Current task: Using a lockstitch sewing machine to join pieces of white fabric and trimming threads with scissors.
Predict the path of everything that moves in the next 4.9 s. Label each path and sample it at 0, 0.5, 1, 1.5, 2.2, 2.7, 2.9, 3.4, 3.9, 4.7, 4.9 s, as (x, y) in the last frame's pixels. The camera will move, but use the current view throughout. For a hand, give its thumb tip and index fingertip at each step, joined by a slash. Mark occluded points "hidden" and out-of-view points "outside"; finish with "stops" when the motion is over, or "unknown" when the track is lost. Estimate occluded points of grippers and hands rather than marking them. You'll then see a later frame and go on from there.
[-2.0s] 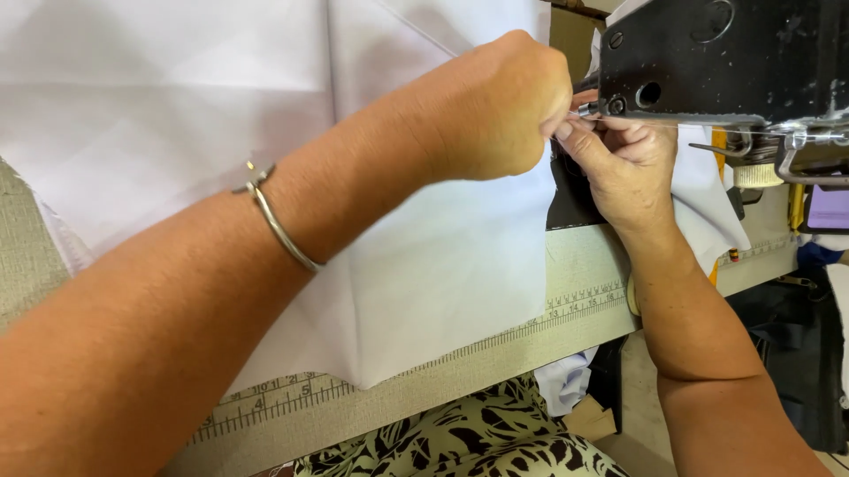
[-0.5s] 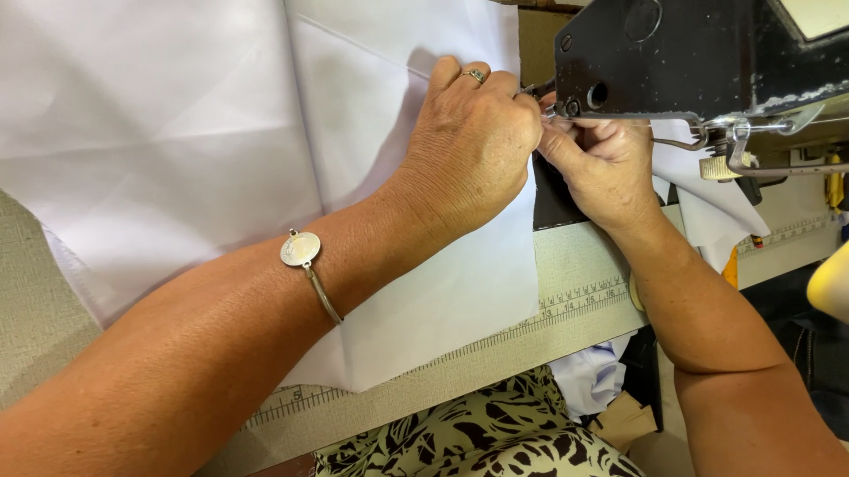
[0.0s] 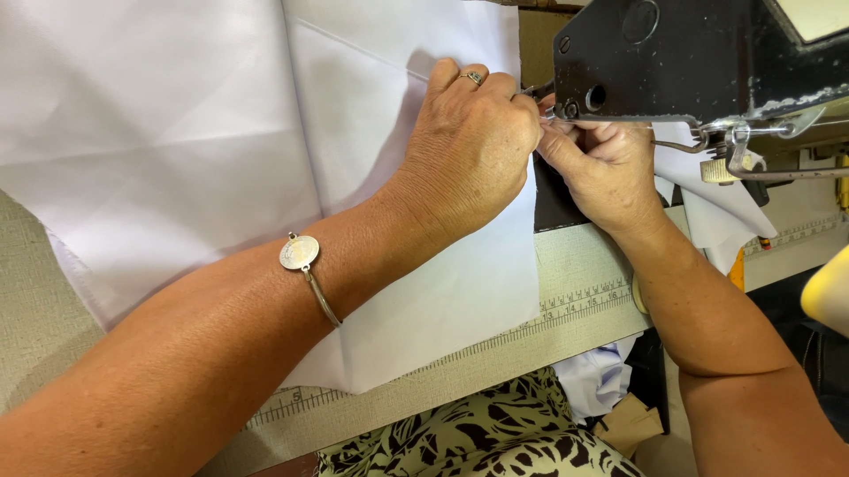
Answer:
left hand: (496, 131)/(512, 139) (495, 129)/(506, 133) (495, 127)/(505, 134) (508, 124)/(505, 130) (506, 123)/(504, 134) (505, 124)/(507, 134) (510, 123)/(508, 134) (507, 124)/(505, 136) (509, 121)/(508, 136) (511, 115)/(508, 137) (500, 123)/(510, 134)
right hand: (533, 128)/(532, 121) (529, 130)/(533, 129) (530, 125)/(533, 130) (537, 123)/(542, 150) (536, 128)/(532, 123) (534, 127)/(534, 132) (537, 128)/(533, 133) (535, 129)/(533, 131) (536, 131)/(532, 136) (551, 118)/(536, 113) (546, 118)/(536, 113)

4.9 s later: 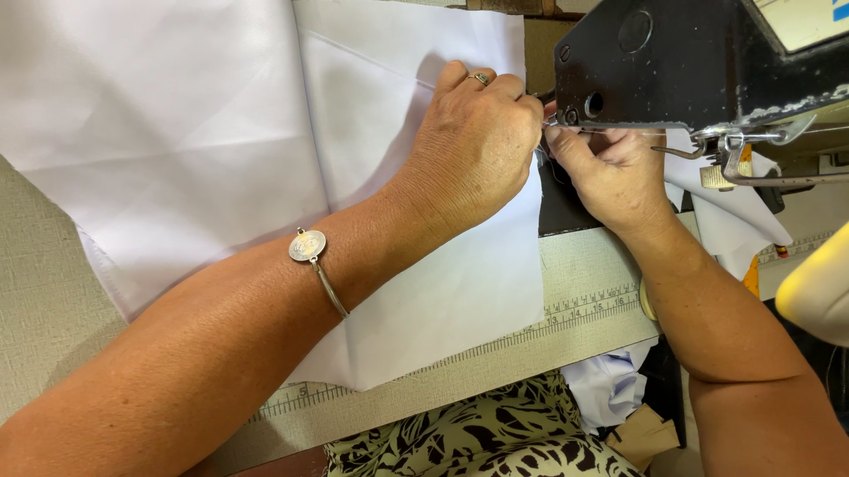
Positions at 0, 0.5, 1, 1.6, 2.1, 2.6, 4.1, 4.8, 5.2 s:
right hand: (551, 123)/(541, 117) (548, 129)/(543, 129) (547, 125)/(551, 127) (538, 128)/(538, 126) (539, 128)/(538, 123) (538, 128)/(538, 128) (538, 135)/(533, 129) stops

